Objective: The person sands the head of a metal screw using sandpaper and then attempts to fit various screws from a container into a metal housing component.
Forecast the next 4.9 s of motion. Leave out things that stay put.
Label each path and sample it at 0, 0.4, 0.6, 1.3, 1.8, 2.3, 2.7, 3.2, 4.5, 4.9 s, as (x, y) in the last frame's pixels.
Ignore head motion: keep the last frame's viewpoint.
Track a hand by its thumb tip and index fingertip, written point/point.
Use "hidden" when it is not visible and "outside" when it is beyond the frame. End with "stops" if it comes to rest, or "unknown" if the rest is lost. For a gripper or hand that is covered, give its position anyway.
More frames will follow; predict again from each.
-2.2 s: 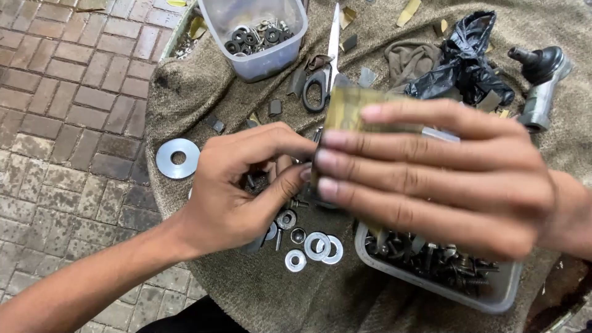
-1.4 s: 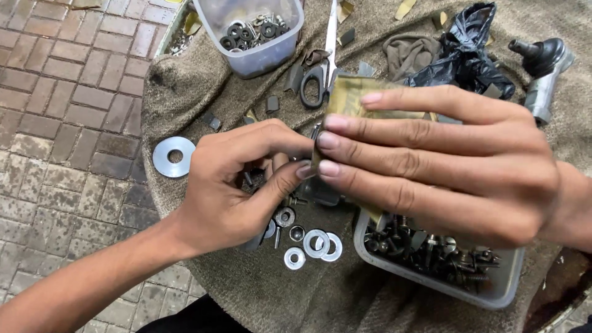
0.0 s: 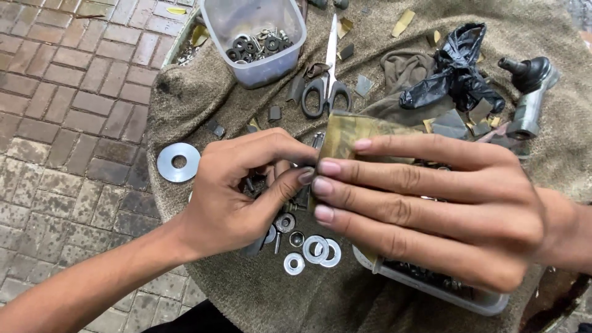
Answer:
yellow-backed sandpaper sheet: (354, 143) (361, 117) (357, 124) (355, 143) (355, 130) (359, 120) (353, 148) (351, 148) (363, 103) (356, 118)
right hand: (366, 241)/(317, 214) (351, 196)/(322, 176) (337, 210)/(320, 193) (380, 248)/(317, 217) (343, 233)/(319, 201) (335, 204)/(321, 187) (343, 250)/(311, 225) (363, 249)/(313, 220) (411, 215)/(329, 156) (360, 193)/(326, 174)

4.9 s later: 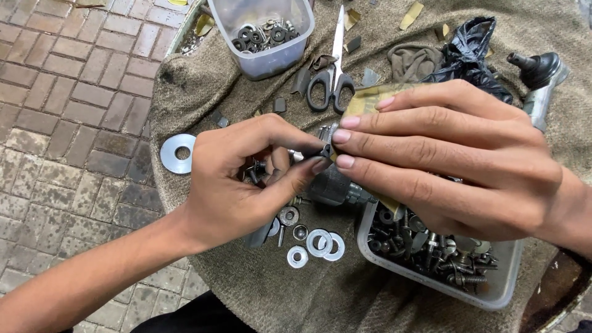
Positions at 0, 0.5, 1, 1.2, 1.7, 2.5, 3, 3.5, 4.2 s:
yellow-backed sandpaper sheet: (369, 108) (374, 106) (371, 113) (371, 112) (375, 116) (370, 128) (367, 130) (369, 134) (374, 109)
small Phillips-head metal screw: (326, 152) (331, 157) (331, 160) stops
left hand: (321, 163)/(317, 148) (326, 170)/(323, 153) (330, 168)/(325, 153) (329, 170)/(327, 154) (326, 171)/(326, 155) (324, 171)/(324, 155) (325, 169)/(325, 156) stops
right hand: (372, 185)/(337, 166) (372, 180)/(340, 161) (381, 174)/(339, 160) (370, 182)/(338, 170) (363, 204)/(333, 187) (336, 208)/(330, 201) (340, 198)/(327, 184) (343, 195)/(330, 178) (337, 190)/(332, 177)

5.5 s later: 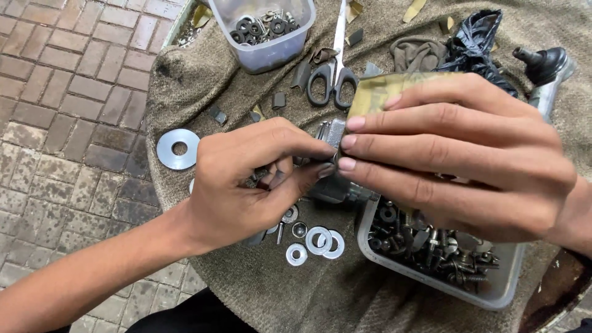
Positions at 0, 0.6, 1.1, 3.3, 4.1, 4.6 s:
yellow-backed sandpaper sheet: (376, 102) (374, 110) (375, 104) hidden (379, 114) (385, 106)
left hand: (332, 166)/(328, 153) (326, 165)/(329, 154) (328, 167)/(328, 153) (318, 155)/(329, 142) (322, 169)/(332, 156) (320, 165)/(333, 150)
right hand: (390, 196)/(340, 171) (345, 205)/(330, 184) (347, 188)/(333, 174) unknown

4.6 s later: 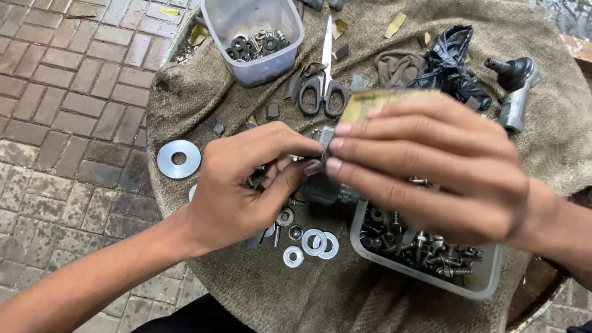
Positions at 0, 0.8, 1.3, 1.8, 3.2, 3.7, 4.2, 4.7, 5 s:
yellow-backed sandpaper sheet: (364, 109) (362, 111) (367, 107) (381, 80) (367, 99) (372, 88) (356, 109) (350, 125) (348, 115)
right hand: (364, 193)/(327, 177) (350, 192)/(325, 178) (349, 188)/(324, 174) (370, 160)/(340, 145) (352, 184)/(331, 168) (395, 159)/(336, 143) (358, 196)/(319, 173) (353, 222)/(314, 198) (345, 211)/(316, 192)

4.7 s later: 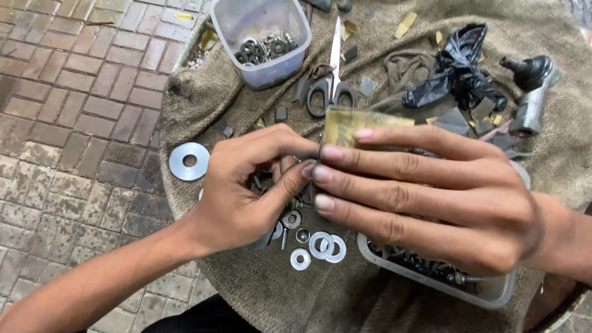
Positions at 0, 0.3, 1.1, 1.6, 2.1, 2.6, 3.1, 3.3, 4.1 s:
yellow-backed sandpaper sheet: (352, 130) (351, 120) (356, 122) (357, 128) (356, 135) (374, 93) (369, 103) stops
small Phillips-head metal screw: (315, 160) hidden hidden (312, 162) (311, 161) (324, 166) (325, 163) (326, 156) (327, 152)
left hand: (314, 165)/(322, 157) (314, 166)/(322, 158) (314, 165)/(318, 155) (313, 164)/(314, 158) (309, 166)/(315, 155) (312, 165)/(318, 157) (327, 174)/(321, 157) (325, 170)/(319, 153) (320, 162)/(314, 145)
right hand: (355, 228)/(317, 203) (348, 216)/(318, 197) (352, 221)/(322, 197) (376, 223)/(322, 197) (352, 227)/(319, 197) (393, 139)/(345, 130) (407, 140)/(345, 140) stops

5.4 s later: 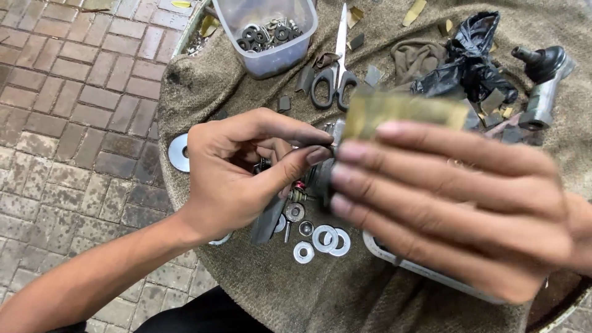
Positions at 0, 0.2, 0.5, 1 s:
yellow-backed sandpaper sheet: (388, 117) (421, 78) (432, 59) (412, 88)
right hand: (385, 174)/(359, 149) (346, 226)/(329, 201) (352, 195)/(347, 179) (357, 194)/(348, 172)

